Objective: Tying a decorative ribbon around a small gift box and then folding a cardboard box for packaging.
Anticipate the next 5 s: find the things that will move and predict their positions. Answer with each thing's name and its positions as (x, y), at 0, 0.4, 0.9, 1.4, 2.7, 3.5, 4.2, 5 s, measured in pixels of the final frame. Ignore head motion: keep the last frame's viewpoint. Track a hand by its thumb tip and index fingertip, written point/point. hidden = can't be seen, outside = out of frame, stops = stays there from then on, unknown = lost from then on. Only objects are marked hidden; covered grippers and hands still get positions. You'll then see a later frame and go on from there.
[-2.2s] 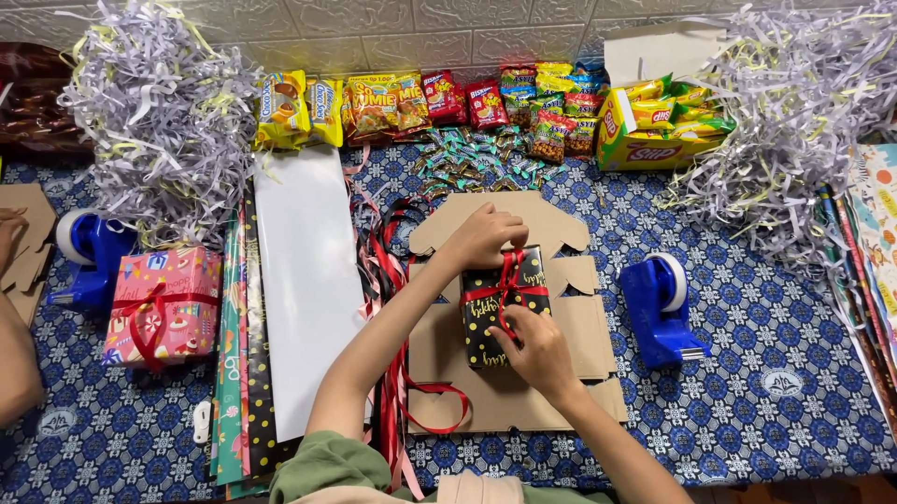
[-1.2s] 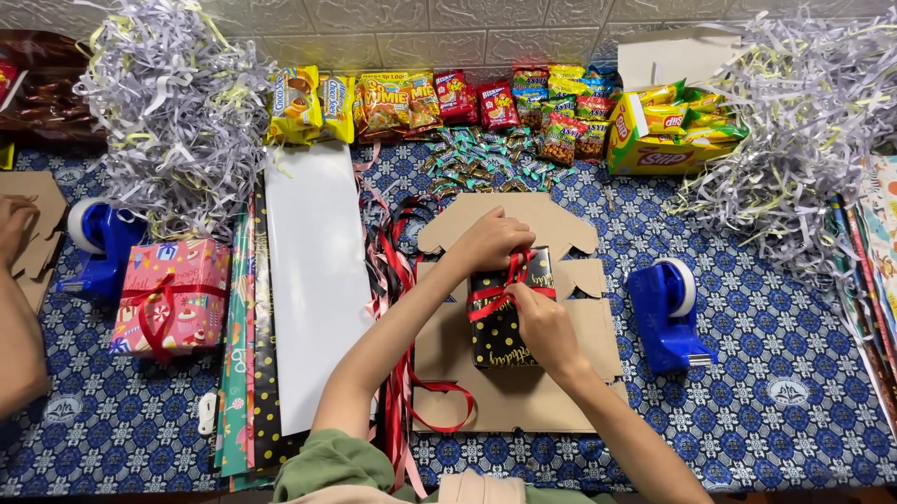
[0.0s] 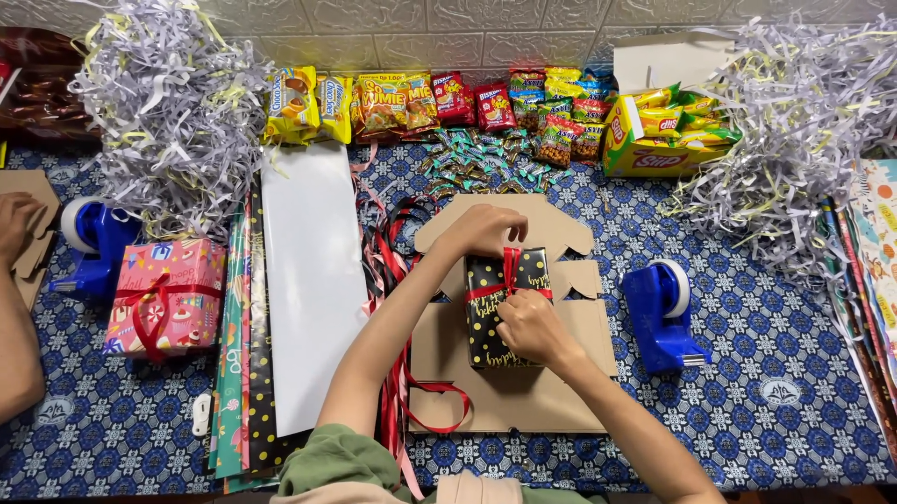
left hand: (519, 258)/(518, 239) (518, 262)/(522, 244) (487, 263)/(500, 237) (502, 287)/(502, 253) (514, 260)/(513, 251) (493, 260)/(489, 253) (489, 317)/(491, 276) (453, 325)/(443, 284)
right hand: (506, 319)/(509, 322) (517, 317)/(514, 315) (504, 327)/(513, 322) (539, 270)/(539, 258) (523, 262)/(523, 259) (540, 259)/(539, 244) (523, 317)/(514, 298) (591, 309)/(589, 272)

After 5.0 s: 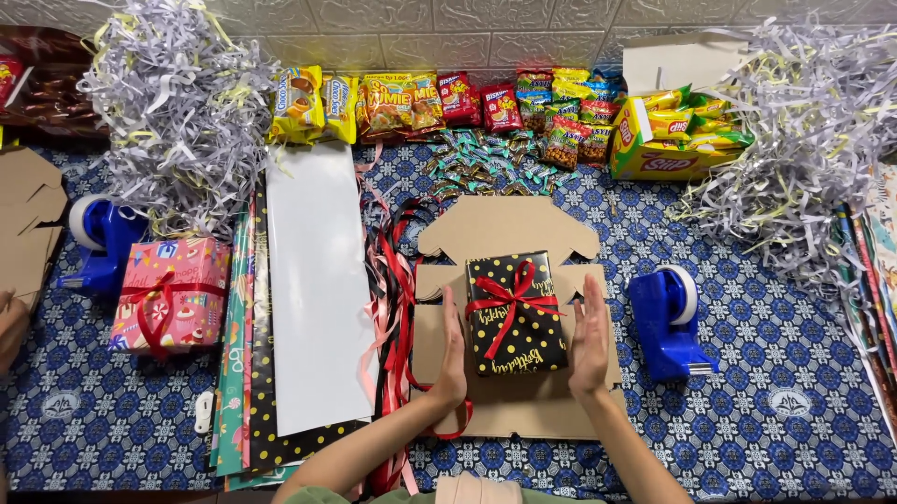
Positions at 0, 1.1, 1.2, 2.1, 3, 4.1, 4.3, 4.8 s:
black polka-dot gift box with red bow: (514, 312) (517, 309) (514, 309) (663, 303) (836, 333) (805, 318) (804, 317) (804, 298)
left hand: (454, 329)/(445, 288) (463, 319)/(454, 290) (470, 319)/(462, 289) (606, 314)/(589, 269) (835, 355)/(762, 291) (773, 360)/(743, 315) (753, 350)/(744, 314) (769, 366)/(741, 322)
right hand: (594, 316)/(593, 278) (579, 325)/(564, 295) (563, 331)/(561, 301) (720, 347)/(726, 289) (893, 378)/(872, 344) (787, 361)/(846, 360) (747, 357)/(839, 343) (745, 318)/(849, 347)

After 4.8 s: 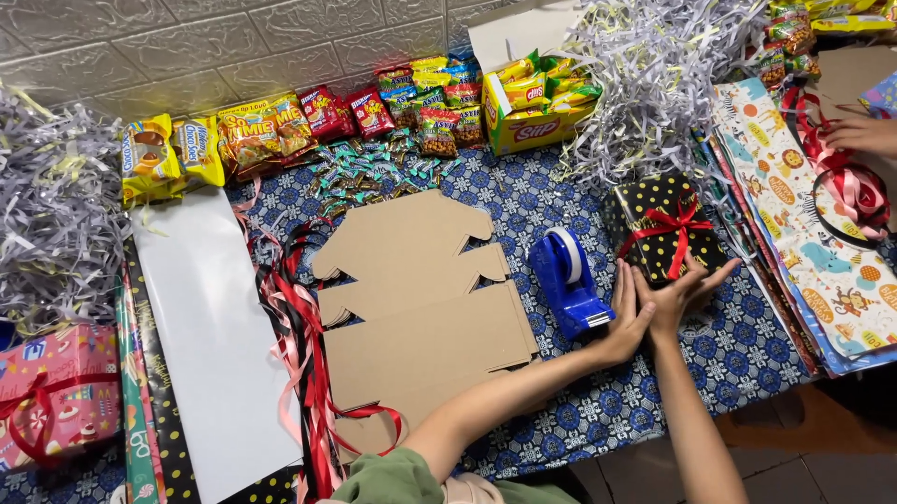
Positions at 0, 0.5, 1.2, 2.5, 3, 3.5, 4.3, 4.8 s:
black polka-dot gift box with red bow: (663, 231) (667, 210) (660, 213) stops
left hand: (652, 302)/(626, 265) (617, 414)/(638, 381) (477, 383)/(489, 368) (442, 379)/(454, 350) (428, 371)/(429, 330) (423, 349)/(423, 310) (381, 245)/(370, 218) (371, 219)/(353, 202)
right hand: (632, 260)/(711, 266) (632, 244)/(686, 225) (638, 245)/(668, 229) (618, 291)/(624, 287) (454, 416)/(439, 364) (448, 436)/(428, 384) (386, 233)/(388, 203) (396, 213)/(394, 195)

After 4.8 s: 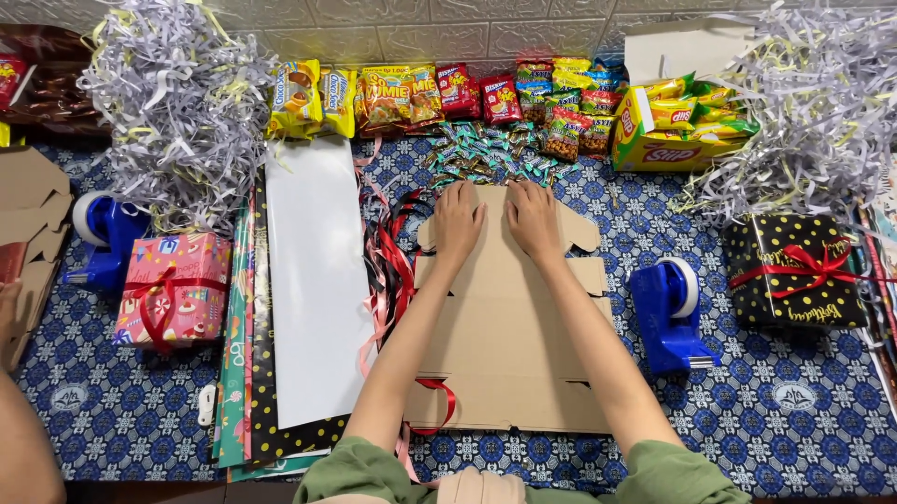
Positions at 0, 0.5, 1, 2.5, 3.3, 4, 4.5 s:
flat die-cut cardboard box blank: (505, 301) (505, 300) (506, 294) (529, 231) (535, 236) (511, 225) (511, 228)
loose red ribbon strand: (446, 391) (446, 391) (446, 391) (446, 391) (354, 351) (323, 341) (323, 341)
left hand: (484, 204)/(471, 183) (470, 194)/(455, 178) (470, 195)/(455, 191) (459, 233)/(458, 218) (467, 224)/(477, 220) (437, 220)/(432, 210) (465, 255)/(430, 206)
right hand: (508, 203)/(510, 185) (534, 192)/(541, 170) (554, 205)/(568, 203) (477, 284)/(470, 257) (352, 424)/(340, 407) (495, 353)/(480, 302) (538, 314)/(515, 291)

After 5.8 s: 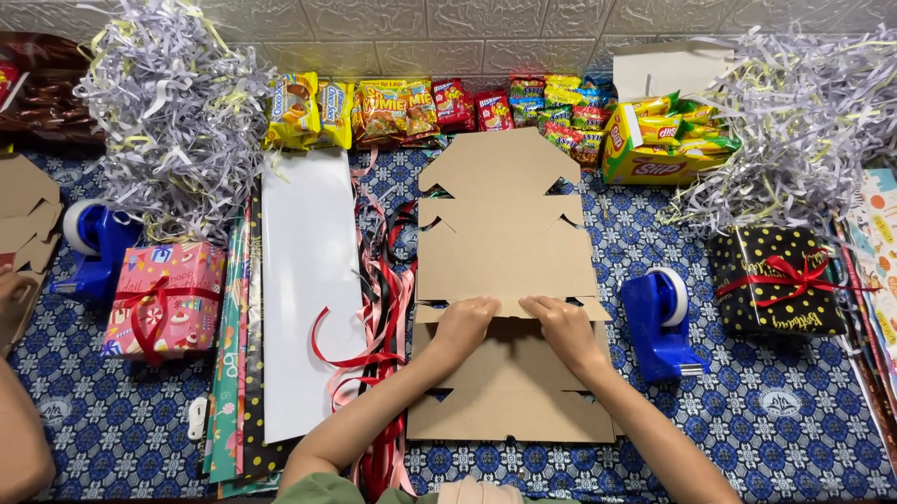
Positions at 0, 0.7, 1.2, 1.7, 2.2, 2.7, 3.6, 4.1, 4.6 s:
left hand: (483, 311)/(492, 307) (491, 294)/(497, 289) (493, 290)/(490, 262) (489, 288)/(489, 286) (488, 320)/(492, 298) (484, 320)/(486, 298) (452, 310)/(454, 296) (513, 287)/(511, 258) (508, 273)/(513, 260)
right hand: (542, 310)/(526, 308) (532, 304)/(528, 293) (526, 303)/(541, 261) (530, 303)/(525, 299) (531, 315)/(501, 305) (545, 313)/(520, 303) (563, 316)/(542, 302) (558, 318)/(542, 301) (529, 318)/(512, 306)

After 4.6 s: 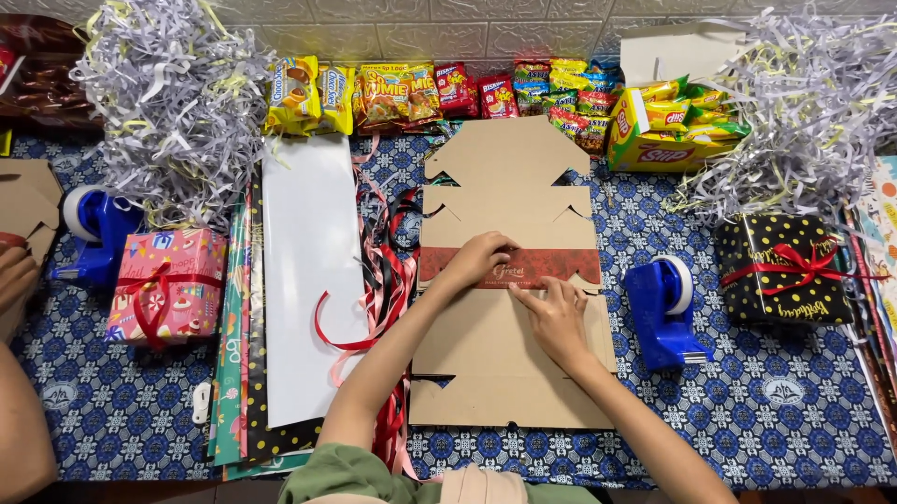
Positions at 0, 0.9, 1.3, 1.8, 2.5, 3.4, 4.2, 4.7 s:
left hand: (510, 260)/(516, 247) (507, 260)/(515, 249) (516, 275)/(517, 256) (505, 307)/(510, 310) (535, 336)/(546, 313) (503, 295)/(521, 286) (510, 311)/(537, 295) (527, 319)/(542, 291)
right hand: (531, 306)/(514, 293) (529, 308)/(508, 291) (570, 313)/(568, 294) (583, 304)/(585, 311) (559, 318)/(567, 333) (541, 328)/(538, 307) (539, 350)/(547, 322) (543, 349)/(549, 323)

